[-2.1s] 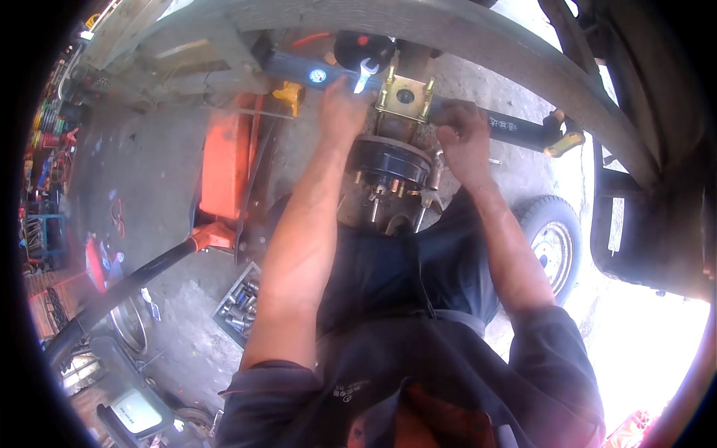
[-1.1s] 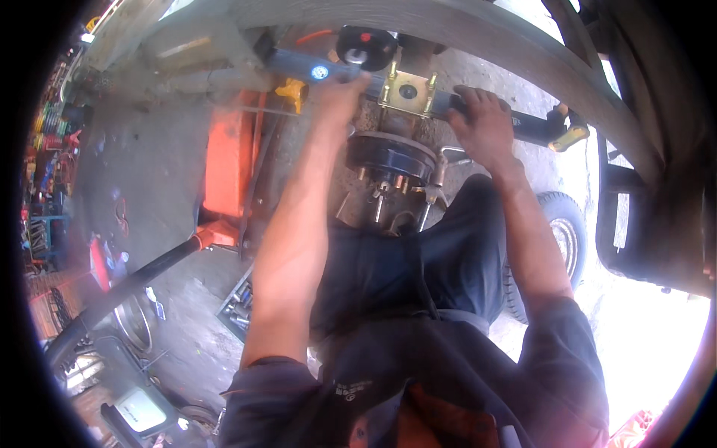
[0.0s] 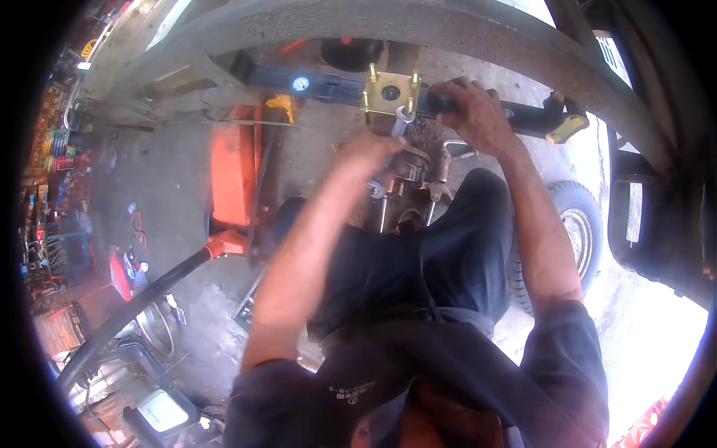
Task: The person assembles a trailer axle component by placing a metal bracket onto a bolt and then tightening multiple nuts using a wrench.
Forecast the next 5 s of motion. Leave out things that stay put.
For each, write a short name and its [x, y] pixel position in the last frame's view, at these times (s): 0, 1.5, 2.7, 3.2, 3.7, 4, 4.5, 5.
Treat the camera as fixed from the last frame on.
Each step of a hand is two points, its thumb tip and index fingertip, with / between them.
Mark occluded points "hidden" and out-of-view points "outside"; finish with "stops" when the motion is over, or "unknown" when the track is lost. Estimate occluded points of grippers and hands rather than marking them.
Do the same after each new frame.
silver open-end wrench: [393, 140] [357, 112] [447, 104] [437, 97] [440, 115] [427, 135] [364, 122] [453, 115]
left hand: [404, 136]/[405, 142] [359, 129]/[357, 130] outside outside outside outside outside outside
right hand: [443, 114]/[438, 86] [444, 109]/[441, 79] [445, 105]/[433, 88] [439, 91]/[412, 84] [440, 119]/[429, 98] [427, 140]/[423, 145] [368, 110]/[352, 112] [461, 106]/[473, 113]

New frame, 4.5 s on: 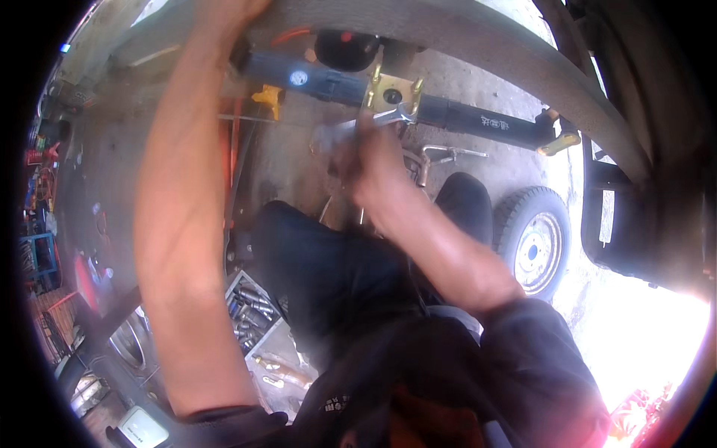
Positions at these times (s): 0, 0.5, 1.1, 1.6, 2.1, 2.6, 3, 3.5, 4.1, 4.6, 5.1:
silver open-end wrench: [367, 123] [455, 124] [441, 105] [432, 142] [379, 151] [445, 112] [438, 107] [430, 142] [450, 135] [439, 106] [439, 134]
right hand: [373, 111]/[356, 111] [465, 116]/[472, 123] [444, 93]/[457, 96] [428, 144]/[425, 150] [393, 128]/[373, 130] [453, 97]/[462, 106] [443, 97]/[458, 101] [427, 141]/[417, 155] [457, 142]/[458, 148] [458, 100]/[456, 106] [442, 135]/[446, 144]

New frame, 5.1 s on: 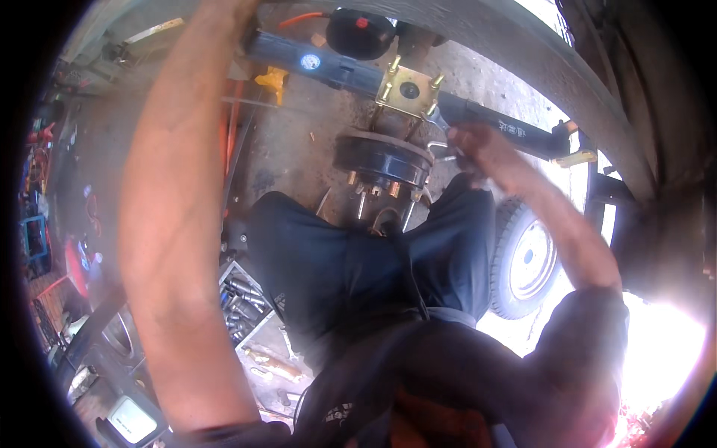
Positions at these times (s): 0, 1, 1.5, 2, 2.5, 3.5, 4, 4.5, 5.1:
silver open-end wrench: [448, 131] [453, 109] [443, 101] [446, 103] [430, 141] [453, 101] [441, 98] [447, 123] [421, 149]
right hand: [452, 133]/[454, 142] [468, 106]/[470, 109] [451, 91]/[467, 89] [451, 98]/[461, 95] [434, 134]/[415, 141] [458, 96]/[470, 100] [444, 90]/[451, 86] [449, 128]/[458, 130] [420, 157]/[407, 167]

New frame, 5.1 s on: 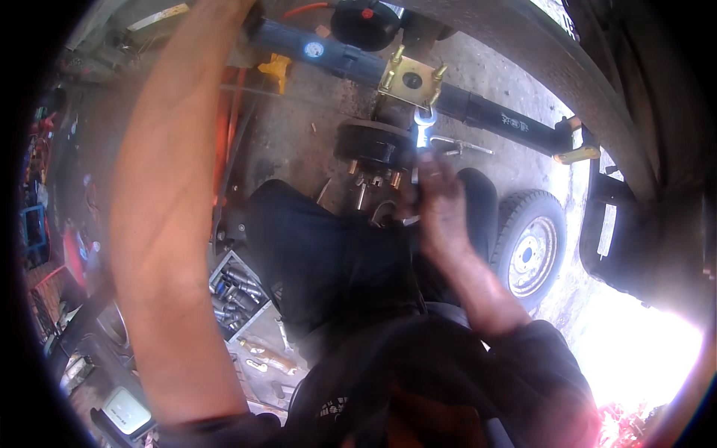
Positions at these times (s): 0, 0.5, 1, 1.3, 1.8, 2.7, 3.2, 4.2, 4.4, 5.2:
silver open-end wrench: [422, 141] [454, 104] [455, 100] [450, 125] [451, 131] [467, 73] [445, 65] [467, 69] [456, 71] [454, 65]
right hand: [420, 149]/[407, 159] [465, 97]/[470, 101] [459, 98]/[475, 93] [453, 124]/[450, 139] [446, 143]/[438, 148] [458, 66]/[474, 74] [437, 76]/[444, 61] [470, 53]/[476, 61] [455, 53]/[463, 66] [449, 49]/[455, 53]

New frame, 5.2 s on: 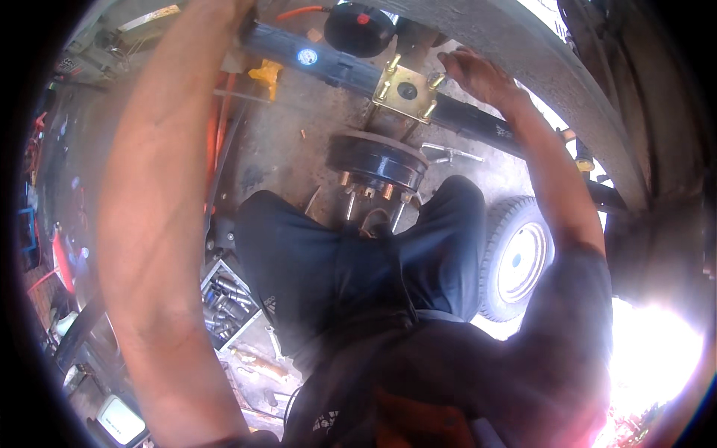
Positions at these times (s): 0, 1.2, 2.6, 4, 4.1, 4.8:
silver open-end wrench: [447, 73] [458, 80] [471, 84] [460, 84] [459, 81] [448, 77]
right hand: [443, 57]/[448, 60] [460, 69]/[467, 70] [484, 91]/[481, 78] [471, 81]/[469, 75] [466, 72]/[469, 69] [443, 63]/[454, 55]

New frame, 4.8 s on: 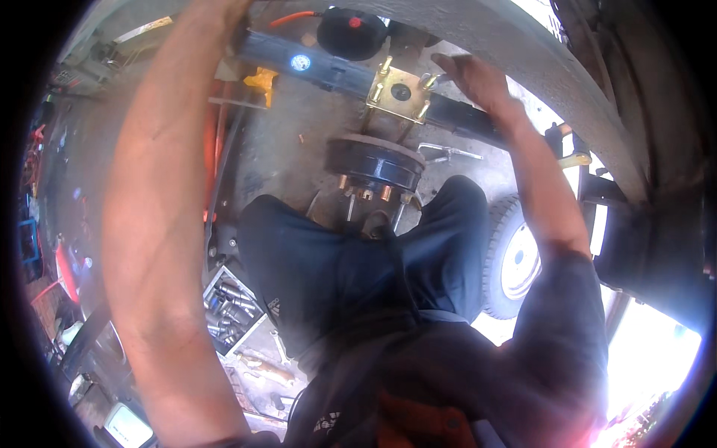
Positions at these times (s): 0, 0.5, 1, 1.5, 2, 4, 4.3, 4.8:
silver open-end wrench: [444, 77] [442, 106] [455, 85] [450, 100] [484, 92] [457, 88] [451, 92] [473, 102]
right hand: [438, 63]/[449, 55] [449, 128]/[452, 118] [477, 89]/[467, 75] [469, 114]/[461, 103] [502, 109]/[495, 93] [482, 94]/[466, 76] [471, 111]/[461, 87] [491, 124]/[483, 96]

